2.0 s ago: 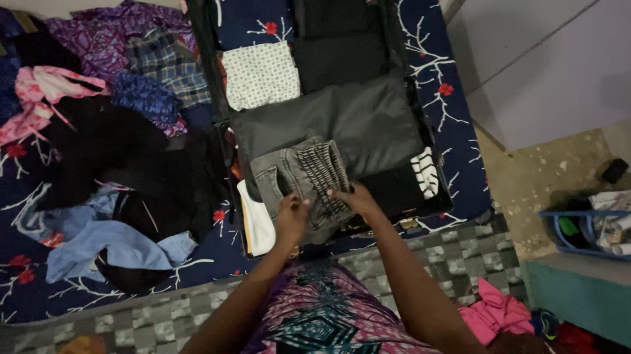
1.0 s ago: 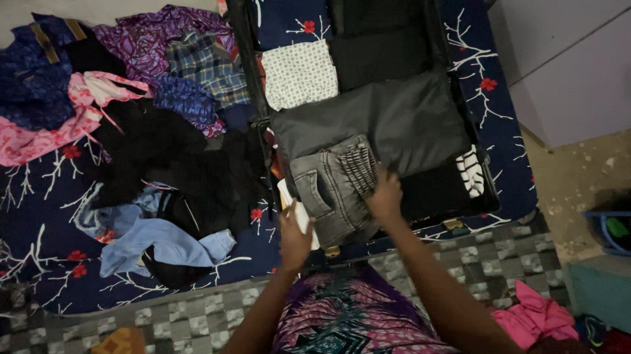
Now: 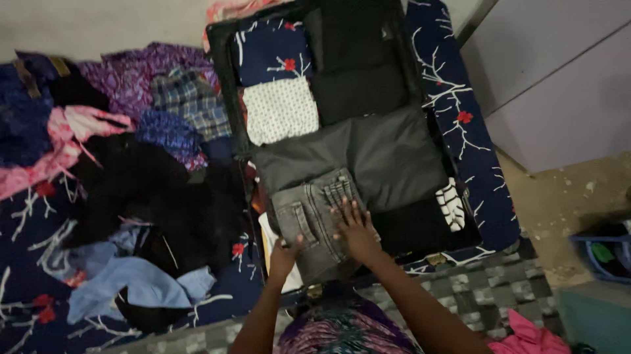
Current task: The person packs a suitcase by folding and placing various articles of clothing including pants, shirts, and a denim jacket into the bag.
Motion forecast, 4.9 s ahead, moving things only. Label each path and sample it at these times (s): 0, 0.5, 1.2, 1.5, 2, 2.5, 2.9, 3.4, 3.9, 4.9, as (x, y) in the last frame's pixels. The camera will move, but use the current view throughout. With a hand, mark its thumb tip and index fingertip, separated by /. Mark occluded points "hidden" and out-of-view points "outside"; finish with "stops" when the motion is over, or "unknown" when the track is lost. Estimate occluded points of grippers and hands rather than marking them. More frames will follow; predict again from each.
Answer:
folded gray denim shorts: (317, 224) (332, 214) (368, 58) (358, 56) (357, 74) (357, 74) (355, 71) (372, 71) (354, 59) (354, 59)
left hand: (300, 238)/(287, 235) (339, 231)/(333, 224) (389, 115)/(420, 76) (357, 131)/(368, 108) (349, 217)/(342, 206) (346, 196)/(341, 184) (351, 202)/(349, 193) (341, 219)/(337, 208) (353, 202)/(351, 194) (236, 209)/(238, 198)
right hand: (334, 235)/(332, 208) (344, 220)/(364, 198) (420, 98)/(423, 92) (411, 110)/(419, 102) (398, 157)/(396, 151) (383, 94)/(397, 102) (386, 95)/(392, 96) (408, 93)/(414, 90) (360, 156)/(373, 141) (235, 339)/(224, 295)

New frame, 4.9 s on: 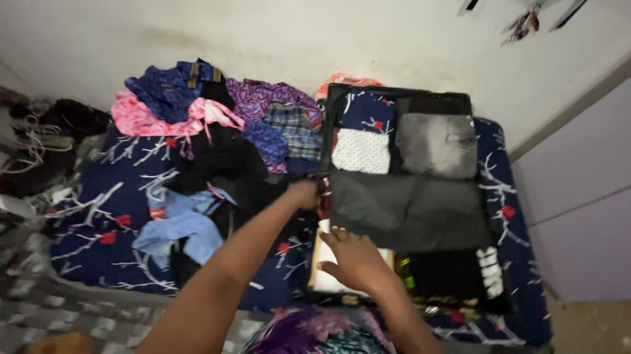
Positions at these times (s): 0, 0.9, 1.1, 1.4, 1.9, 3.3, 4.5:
left hand: (318, 202)/(321, 196) (262, 254)/(266, 240) (282, 212)/(287, 194) (215, 236)/(230, 212) (155, 284)/(164, 268) outside (15, 151)/(24, 129)
right hand: (322, 265)/(323, 231) (198, 269)/(215, 220) (191, 306)/(212, 259) (193, 300)/(217, 265) outside/(24, 233) (51, 187)/(73, 166) (92, 145)/(102, 128)

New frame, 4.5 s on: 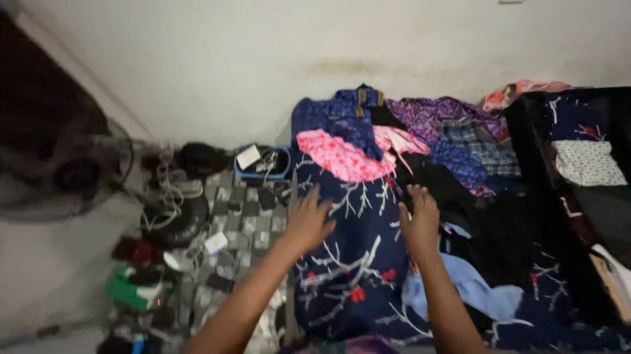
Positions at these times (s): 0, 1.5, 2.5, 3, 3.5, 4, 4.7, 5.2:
blue patterned garment with gold stripes: (337, 120) (292, 183) (315, 256) (362, 297) (357, 289) (357, 323) (307, 347) (305, 324)
left hand: (331, 227)/(328, 201) (255, 204)/(273, 209) (311, 283)/(323, 267) (265, 263)/(298, 256) (317, 307)/(329, 292) outside (195, 323)/(182, 327) (89, 317)/(122, 313)
right hand: (398, 209)/(410, 190) (301, 215)/(290, 215) (341, 206)/(313, 217) outside/(401, 345) outside outside outside outside

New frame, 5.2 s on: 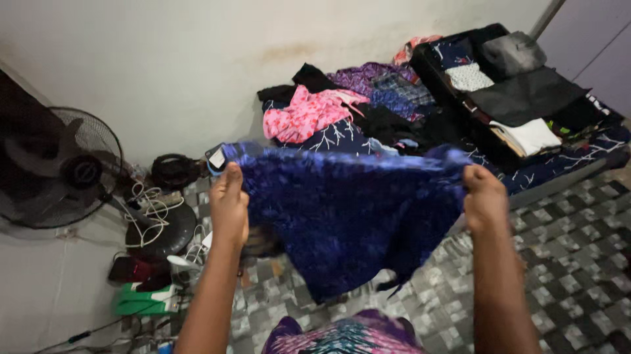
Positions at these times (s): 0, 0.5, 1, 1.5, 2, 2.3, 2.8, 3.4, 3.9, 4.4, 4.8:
blue patterned garment with gold stripes: (343, 211) (322, 221) (408, 230) (404, 205) (502, 224) (520, 220) (530, 172) (574, 137) (595, 129) outside (590, 145)
left hand: (235, 174)/(245, 182) (276, 194)/(292, 203) (320, 235)/(332, 244) (417, 175)/(440, 176) (522, 159)/(555, 172) (547, 165)/(538, 160) (484, 110)/(510, 97) (518, 76)/(536, 86) (528, 61)/(508, 81) (551, 62)/(565, 63) (512, 95)/(526, 96)
right hand: (455, 175)/(459, 171) (430, 181)/(401, 182) (547, 168)/(496, 153) (473, 221)/(461, 229) (477, 225)/(456, 224) (524, 217)/(501, 207) (581, 180)/(560, 177) outside outside outside outside

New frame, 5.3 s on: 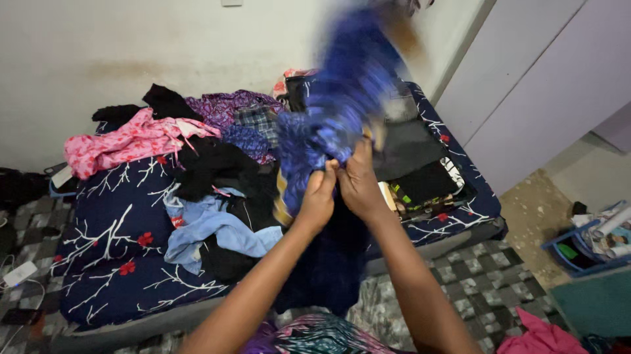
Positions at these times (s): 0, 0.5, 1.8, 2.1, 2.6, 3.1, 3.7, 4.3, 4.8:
blue patterned garment with gold stripes: (330, 162) (326, 189) (371, 192) (387, 182) (373, 170) (333, 183) (255, 204) (219, 223) (291, 209)
left hand: (328, 171)/(334, 167) (337, 187)/(335, 189) (312, 145)/(335, 159) (327, 139)/(340, 158) (326, 104)/(361, 105) (271, 92)/(302, 101) (206, 115)/(229, 109) (167, 137)/(181, 166) (264, 141)/(283, 152)
right hand: (350, 165)/(350, 148) (315, 190)/(312, 150) (468, 106)/(461, 100) (513, 59)/(518, 58) (487, 139)/(453, 132) (410, 132)/(405, 129) (381, 176)/(341, 141) (286, 170)/(301, 140) (301, 127)/(308, 86)

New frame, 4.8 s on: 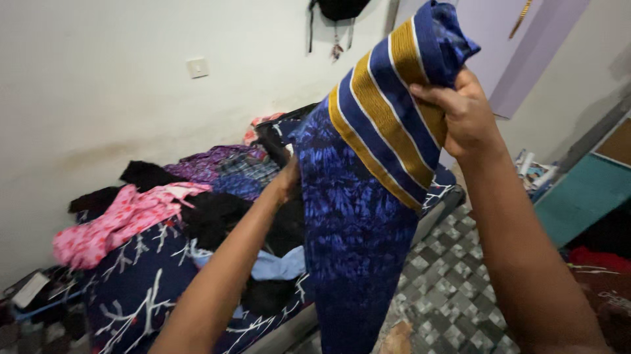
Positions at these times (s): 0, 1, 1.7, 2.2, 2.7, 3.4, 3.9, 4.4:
blue patterned garment with gold stripes: (373, 182) (492, 196) (461, 186) (457, 154) (460, 135) (483, 118) (481, 116) (467, 135)
left hand: (314, 151)/(321, 161) (472, 120)/(498, 125) (404, 114)/(428, 137) (414, 125)/(431, 134) (439, 99)/(446, 105) (456, 86)/(449, 92) (452, 87)/(447, 84) (423, 127)/(417, 142)
right hand: (415, 90)/(414, 65) (466, 187)/(452, 185) (482, 178)/(470, 179) (470, 145)/(463, 150) (498, 119)/(490, 124) (491, 124)/(476, 129) (491, 121)/(478, 124) (485, 119)/(474, 121)

